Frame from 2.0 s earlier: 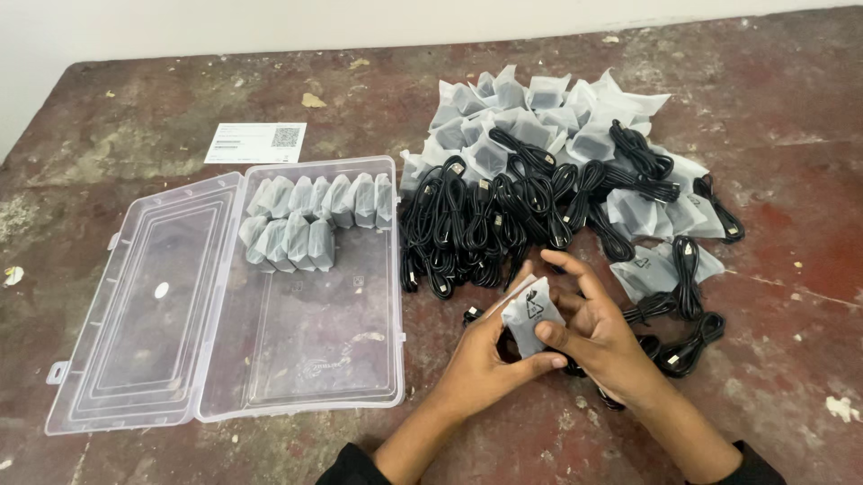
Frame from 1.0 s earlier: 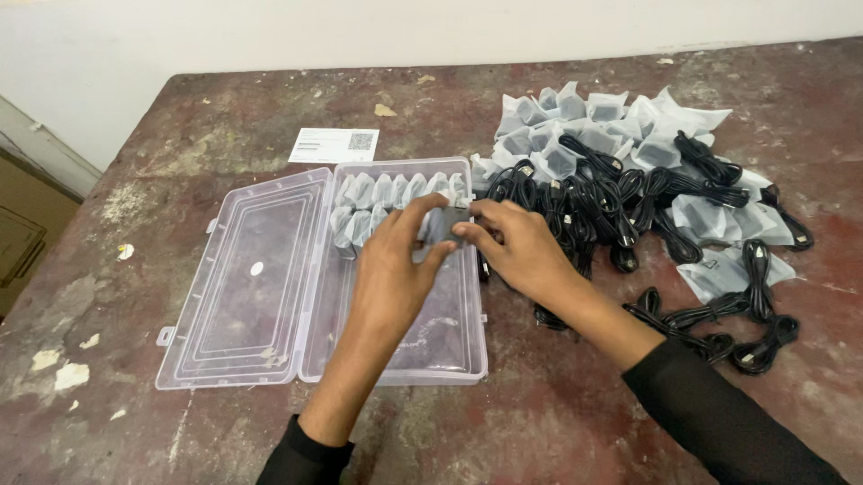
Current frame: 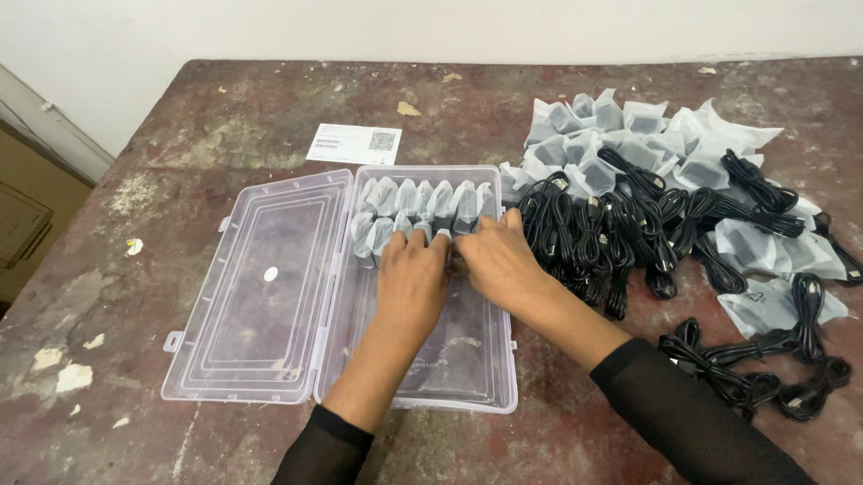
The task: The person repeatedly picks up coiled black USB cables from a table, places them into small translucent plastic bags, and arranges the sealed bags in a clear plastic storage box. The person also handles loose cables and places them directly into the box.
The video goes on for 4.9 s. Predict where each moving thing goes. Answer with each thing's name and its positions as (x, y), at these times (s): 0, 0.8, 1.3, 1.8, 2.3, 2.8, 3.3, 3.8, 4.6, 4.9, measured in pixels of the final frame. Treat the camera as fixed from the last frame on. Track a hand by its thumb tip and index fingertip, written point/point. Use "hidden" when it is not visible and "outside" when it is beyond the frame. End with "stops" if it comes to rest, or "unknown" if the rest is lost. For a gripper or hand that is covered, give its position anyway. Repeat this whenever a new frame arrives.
charger in translucent bag: (740, 244) (740, 244) (740, 244) (740, 244) (740, 244) (740, 244) (740, 240) (702, 291) (658, 335) (675, 343)
charger in translucent bag: hidden hidden hidden hidden hidden hidden (757, 238) (716, 286) (664, 292) (658, 301)
coiled black USB cable: (755, 348) (755, 348) (755, 348) (755, 348) (752, 340) (749, 333) (773, 322) stops
left hand: (436, 270)/(440, 251) (425, 262)/(437, 227) (421, 261)/(440, 232) (520, 287)/(561, 241) (730, 320)/(744, 300) (730, 317)/(727, 310) (735, 293)/(735, 247) (701, 312)/(670, 269) (650, 354)/(635, 318) (655, 362)/(633, 320)
right hand: (476, 260)/(470, 259) (450, 269)/(469, 260) (490, 263)/(495, 251) (661, 329)/(664, 315) (742, 285)/(764, 260) (735, 285)/(716, 233) (731, 275)/(727, 230) (686, 327)/(694, 277) (714, 331)/(717, 275) (718, 327)/(716, 282)

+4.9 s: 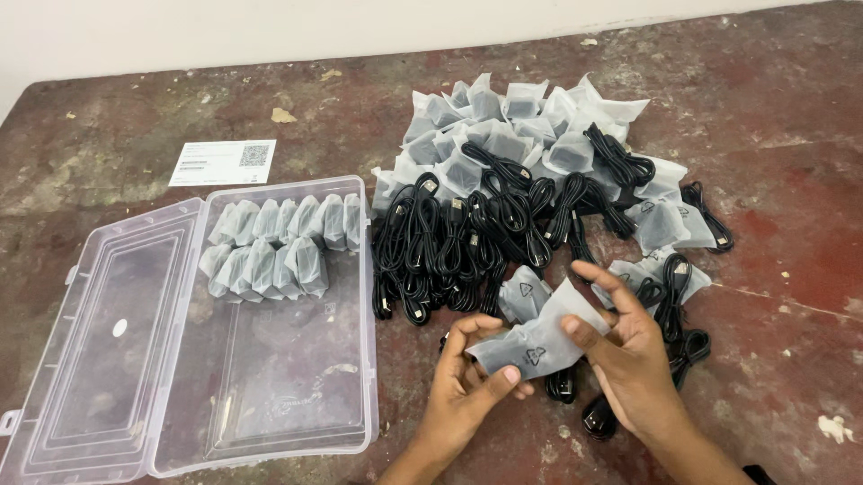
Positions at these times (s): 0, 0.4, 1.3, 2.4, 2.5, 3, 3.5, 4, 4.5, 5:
charger in translucent bag: (537, 342) (535, 348) (547, 391) (532, 353) (493, 331) (319, 267) (332, 268) (324, 277) (324, 275) (327, 267)
left hand: (513, 368)/(499, 323) (518, 371)/(521, 329) (534, 411)/(509, 308) (536, 385)/(497, 352) (499, 364)/(457, 342) (337, 285)/(299, 278) (312, 293)/(313, 265) (294, 287)/(312, 274) (291, 291)/(310, 263) (357, 304)/(362, 273)
right hand: (572, 322)/(576, 273) (584, 307)/(564, 317) (536, 363)/(523, 353) (568, 338)/(613, 303) (521, 358)/(559, 323) (340, 304)/(318, 238) (333, 299)/(326, 252) (334, 290)/(331, 252) (335, 303)/(332, 259) (390, 310)/(376, 262)

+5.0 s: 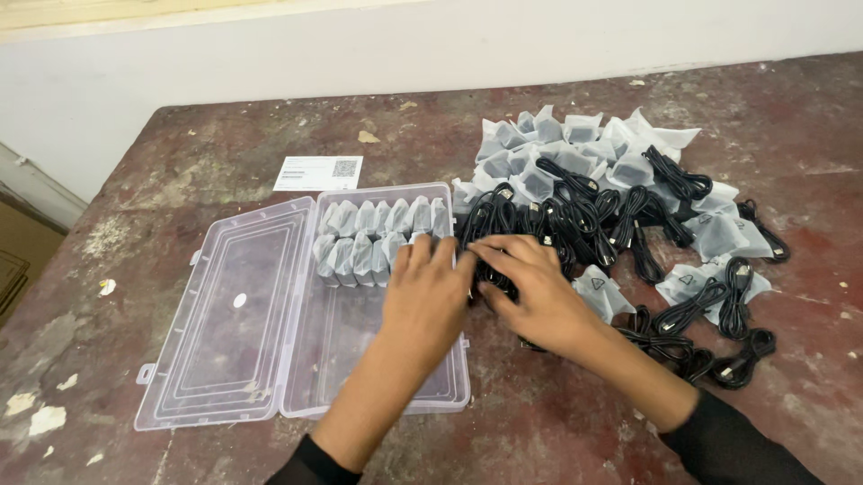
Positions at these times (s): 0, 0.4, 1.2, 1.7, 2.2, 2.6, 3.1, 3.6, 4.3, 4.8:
charger in translucent bag: (600, 292) (600, 292) (622, 299) (612, 302) (627, 308) (617, 317) (604, 318) (620, 317) (627, 317) (625, 300)
left hand: (460, 284)/(466, 257) (601, 325)/(601, 280) (611, 315)/(605, 288) (615, 317)/(573, 276) (617, 321)/(581, 275) (625, 329)/(640, 328) (587, 294)/(619, 300) (638, 340)/(630, 301) (644, 349)/(622, 304) (629, 337)/(625, 269)
right hand: (488, 292)/(477, 249) (635, 307)/(628, 280) (629, 322)/(646, 274) (640, 331)/(651, 284) (632, 339)/(625, 298) (614, 362)/(601, 328) (612, 365)/(603, 321) (628, 340)/(638, 280) (633, 328)/(624, 301) (634, 311)/(614, 292)

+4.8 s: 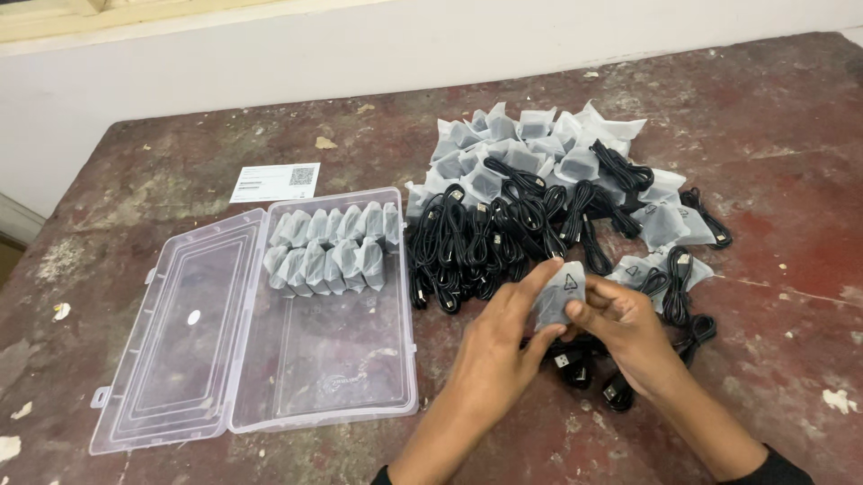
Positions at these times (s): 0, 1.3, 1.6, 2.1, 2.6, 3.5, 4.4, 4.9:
charger in translucent bag: (560, 295) (392, 261) (390, 261) (390, 260) (391, 265) (395, 261) (387, 257) (387, 257)
coiled black USB cable: (677, 284) (677, 284) (677, 284) (677, 284) (677, 284) (677, 284) (676, 283) (624, 286)
coiled black USB cable: (649, 286) (649, 286) (649, 286) (649, 286) (649, 286) (649, 286) (649, 286) (593, 276)
left hand: (559, 332)/(550, 266) (389, 279)/(394, 252) (392, 280)/(395, 252) (387, 276)/(388, 233) (381, 273)/(389, 250) (386, 286)/(392, 232) (620, 312)/(617, 282) (603, 303)/(606, 253)
right hand: (571, 304)/(555, 287) (410, 268)/(404, 255) (409, 269)/(404, 257) (401, 275)/(403, 259) (400, 275)/(405, 260) (402, 276)/(403, 259) (674, 250)/(670, 232) (653, 265)/(646, 253)

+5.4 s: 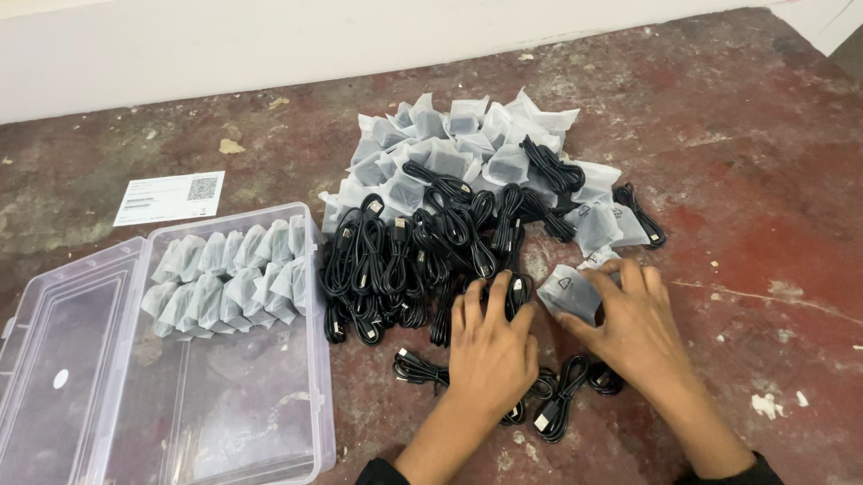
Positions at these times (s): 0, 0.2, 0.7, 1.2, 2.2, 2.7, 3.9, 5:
charger in translucent bag: (570, 292) (574, 279) (531, 327) (529, 337) (542, 318) (548, 319) (320, 332) (166, 355)
coiled black USB cable: (518, 295) (517, 295) hidden hidden hidden hidden (510, 325) (510, 325)
left hand: (525, 337)/(526, 305) (528, 323)/(529, 291) (496, 306)/(520, 283) (487, 304)/(517, 278) (513, 339)/(522, 327) (514, 334)/(523, 321) (315, 361)/(278, 319) (158, 381)/(150, 366)
right hand: (562, 317)/(588, 271) (564, 300)/(598, 263) (550, 332)/(529, 297) (544, 349)/(513, 326) (554, 335)/(543, 275) (560, 331)/(538, 298) (336, 337)/(331, 307) (197, 376)/(188, 363)

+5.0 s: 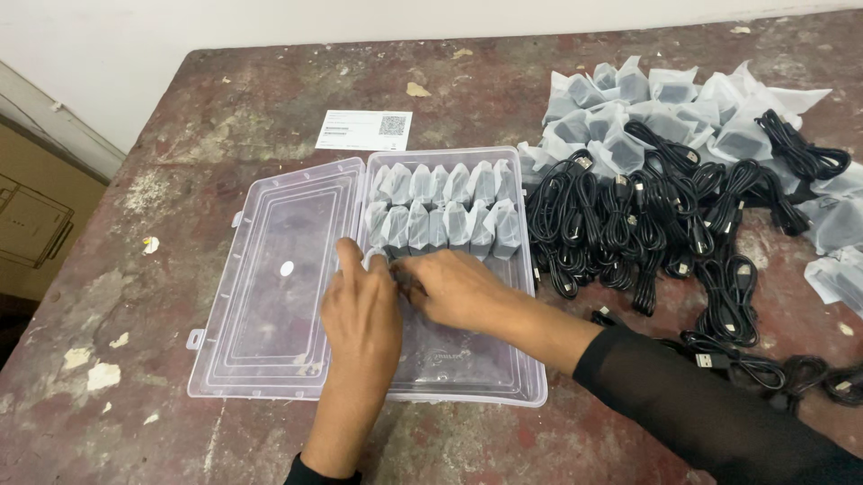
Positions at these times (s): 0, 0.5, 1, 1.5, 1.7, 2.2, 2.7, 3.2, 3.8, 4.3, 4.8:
charger in translucent bag: (619, 152) (619, 152) (619, 152) (619, 152) (619, 152) (604, 146) (685, 183) (657, 259) (647, 286) (648, 299) (644, 310)
left hand: (374, 288)/(371, 273) (378, 283)/(391, 265) (401, 298)/(396, 267) (623, 281)/(634, 242) (630, 214)/(635, 168) (634, 169)/(597, 148) (670, 195)/(662, 196) (635, 275)/(659, 274) (652, 329)/(641, 303) (657, 341)/(638, 293) (651, 337)/(609, 292)
right hand: (413, 290)/(402, 277) (416, 302)/(402, 274) (426, 308)/(416, 279) (626, 288)/(629, 248) (654, 227)/(656, 187) (635, 229)/(646, 193) (632, 238)/(643, 202) (746, 175)/(652, 233) (656, 231)/(643, 248) (633, 247)/(623, 262) (620, 285)/(612, 292)

